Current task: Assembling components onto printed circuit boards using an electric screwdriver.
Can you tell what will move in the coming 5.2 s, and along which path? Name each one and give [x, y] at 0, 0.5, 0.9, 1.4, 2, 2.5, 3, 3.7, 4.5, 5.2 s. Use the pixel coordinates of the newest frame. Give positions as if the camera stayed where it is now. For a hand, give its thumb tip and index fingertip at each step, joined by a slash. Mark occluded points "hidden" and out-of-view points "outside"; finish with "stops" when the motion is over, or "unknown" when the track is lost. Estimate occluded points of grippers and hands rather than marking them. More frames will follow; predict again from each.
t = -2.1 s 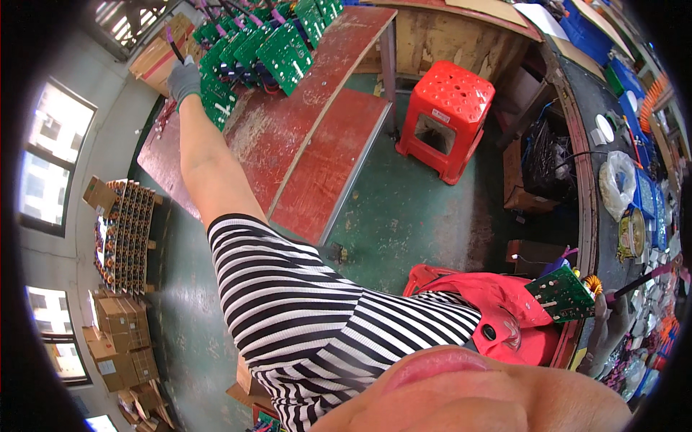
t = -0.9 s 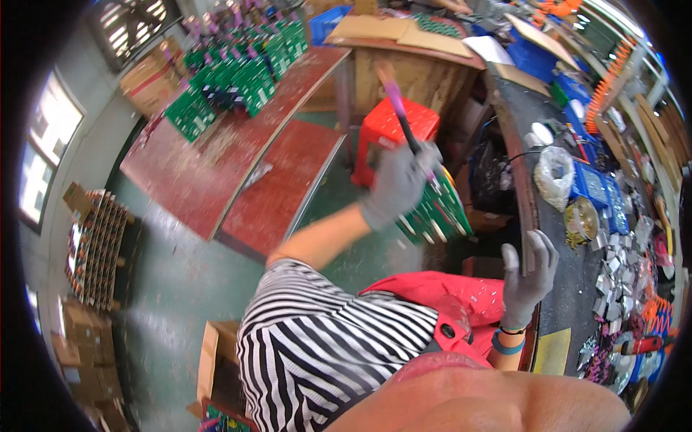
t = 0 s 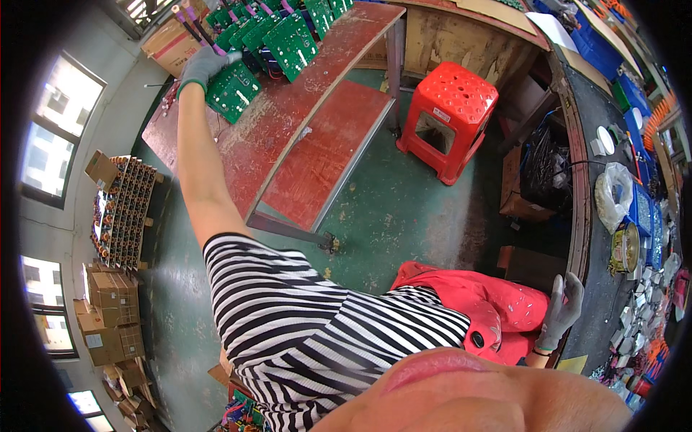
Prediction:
green circuit board with copper coil and red wires: hidden hidden hidden hidden hidden outside outside outside [592, 335] [591, 322]
green circuit board with copper coil and red wires: hidden hidden hidden hidden hidden hidden hidden outside outside [572, 374]
left hand: [232, 57]/[214, 59] [233, 98]/[229, 94] [468, 81]/[471, 45] [574, 355]/[596, 349] [573, 347]/[588, 340] [576, 345]/[587, 338] [579, 341]/[589, 334] outside [598, 319]/[609, 306] [592, 310]/[599, 300]
right hand: [560, 280]/[568, 276] [551, 298]/[563, 293] [592, 334]/[601, 335] outside outside outside outside outside outside [559, 390]/[570, 375]

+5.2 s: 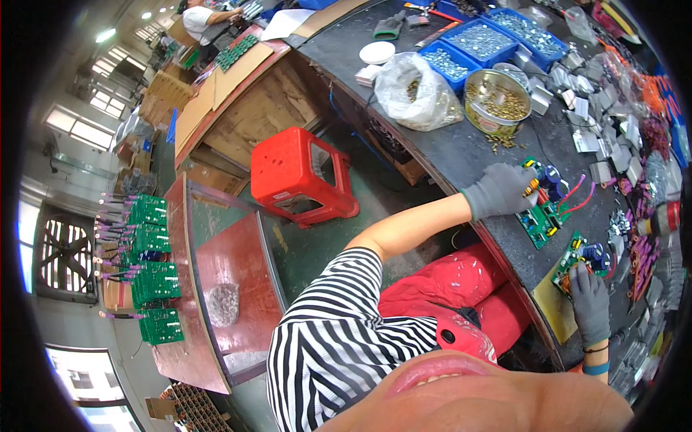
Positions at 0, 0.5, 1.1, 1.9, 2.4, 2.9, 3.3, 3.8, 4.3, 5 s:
orange and black electric screwdriver: [593, 351] [593, 351] [589, 363] [507, 341] [492, 294] [522, 314] [533, 316] stops
left hand: [530, 194]/[527, 176] [539, 196]/[534, 175] [547, 197]/[537, 178] [540, 188]/[532, 167] [536, 193]/[532, 171] [521, 182]/[523, 155] [451, 39]/[447, 36] [446, 41]/[442, 40] [454, 41]/[451, 40] [458, 34]/[455, 31]
right hand: [580, 289]/[576, 268] [657, 328]/[665, 326] [607, 341]/[606, 348] [491, 335]/[517, 314] [468, 311]/[485, 293] [483, 328]/[506, 311] [495, 327]/[513, 316] stops

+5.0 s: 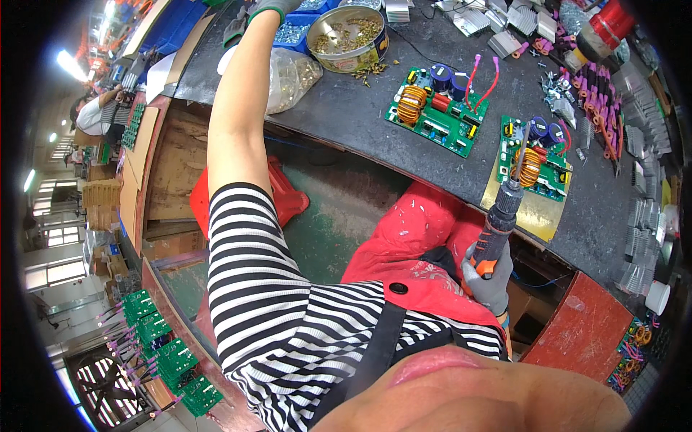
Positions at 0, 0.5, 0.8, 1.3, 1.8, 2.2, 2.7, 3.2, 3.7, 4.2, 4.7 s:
orange and black electric screwdriver: [495, 229] [494, 230] [488, 233] [505, 242] [527, 250] [536, 253] [537, 253] [540, 258] [546, 260] hidden hidden
left hand: outside [302, 3]/[295, 1] [327, 1]/outside [516, 55]/[509, 38] [564, 115]/[571, 99] [571, 122]/[571, 106] [573, 152]/[579, 147] [566, 117]/[569, 108] outside outside outside
right hand: [466, 261]/[482, 241] [464, 264]/[481, 241] [460, 265]/[479, 243] [473, 270]/[494, 249] [493, 274]/[515, 257] [500, 274]/[522, 259] [501, 275]/[522, 257] [502, 273]/[523, 255] [512, 257]/[537, 241] unknown

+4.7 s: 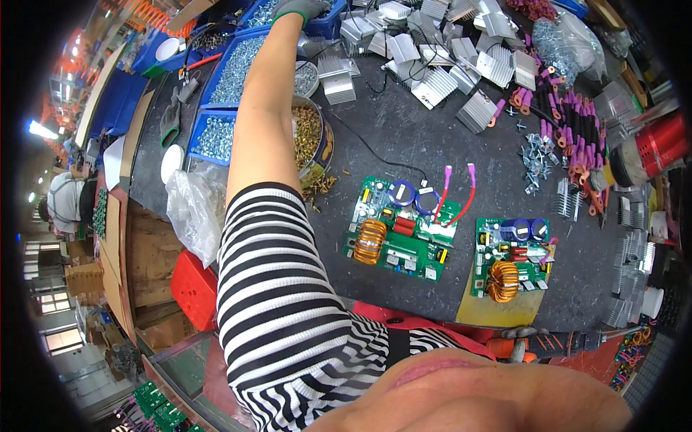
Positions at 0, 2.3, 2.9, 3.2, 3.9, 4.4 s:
orange and black electric screwdriver: hidden [538, 316] [516, 325] [500, 328] [466, 351] [467, 351]
small screw with metal clamp: hidden hidden hidden [471, 159] [492, 264] [487, 281]
left hand: [313, 6]/outside [508, 127]/[495, 121] [473, 168]/[469, 157] [471, 165]/[475, 152] [486, 267]/[493, 242] [490, 274]/[495, 261]

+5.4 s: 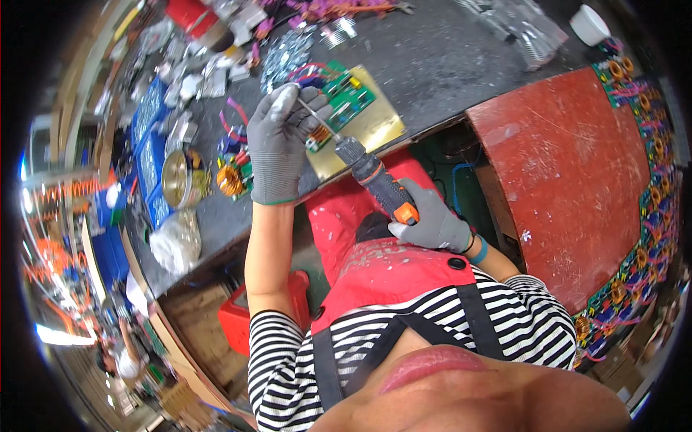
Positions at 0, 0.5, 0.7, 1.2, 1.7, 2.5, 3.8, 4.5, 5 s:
orange and black electric screwdriver: [379, 184] [471, 143] [467, 146] [456, 130] [378, 80] [388, 111] [387, 133] [427, 147] [430, 193]
aluminium heat sink: hidden outside outside [323, 66] [313, 148] [328, 84] hidden hidden hidden
small screw with metal clamp: [296, 97] [474, 31] [466, 33] hidden hidden hidden hidden hidden hidden
left hand: [284, 91]/[301, 83] outside outside [306, 74]/[300, 52] [314, 159]/[297, 143] [327, 90]/[310, 66] [330, 85]/[319, 63] [337, 84]/[325, 72] [323, 90]/[320, 65]
right hand: [394, 226]/[394, 188] [452, 180]/[464, 159] [451, 184]/[463, 166] [437, 168]/[443, 147] [361, 95]/[378, 77] [368, 103]/[385, 87] [366, 102]/[386, 91] [407, 160]/[415, 135] [425, 228]/[422, 198]

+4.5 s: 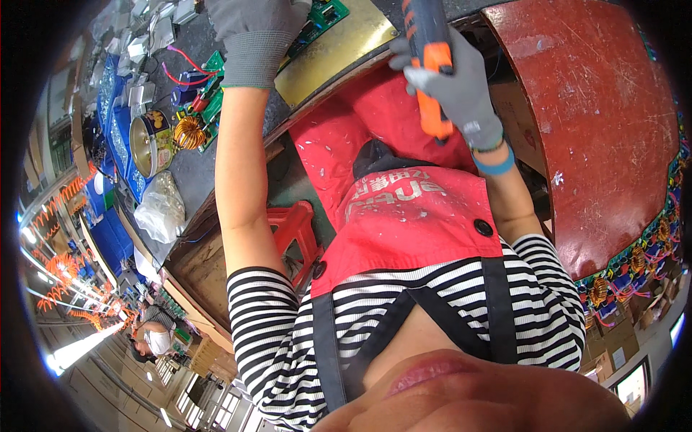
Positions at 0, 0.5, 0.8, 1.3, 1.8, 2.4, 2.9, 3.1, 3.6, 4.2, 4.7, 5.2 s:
orange and black electric screwdriver: [430, 54] [438, 112] [419, 126] [405, 113] [396, 109] [392, 116] [385, 110] [384, 108] [392, 102] [405, 96] [423, 106] [410, 109]
left hand: outside [282, 1]/outside outside outside outside [277, 3]/outside [277, 1]/outside outside [279, 1]/outside outside [194, 7]/[191, 4] [238, 14]/[233, 9]
right hand: [403, 70]/[412, 39] [432, 158]/[426, 120] [415, 172]/[415, 135] [400, 154]/[410, 109] [391, 148]/[402, 110] [393, 166]/[384, 120] [386, 164]/[400, 93] [388, 157]/[403, 90] [400, 151]/[405, 86] [451, 122]/[377, 98] [454, 168]/[415, 102] [432, 168]/[395, 103]

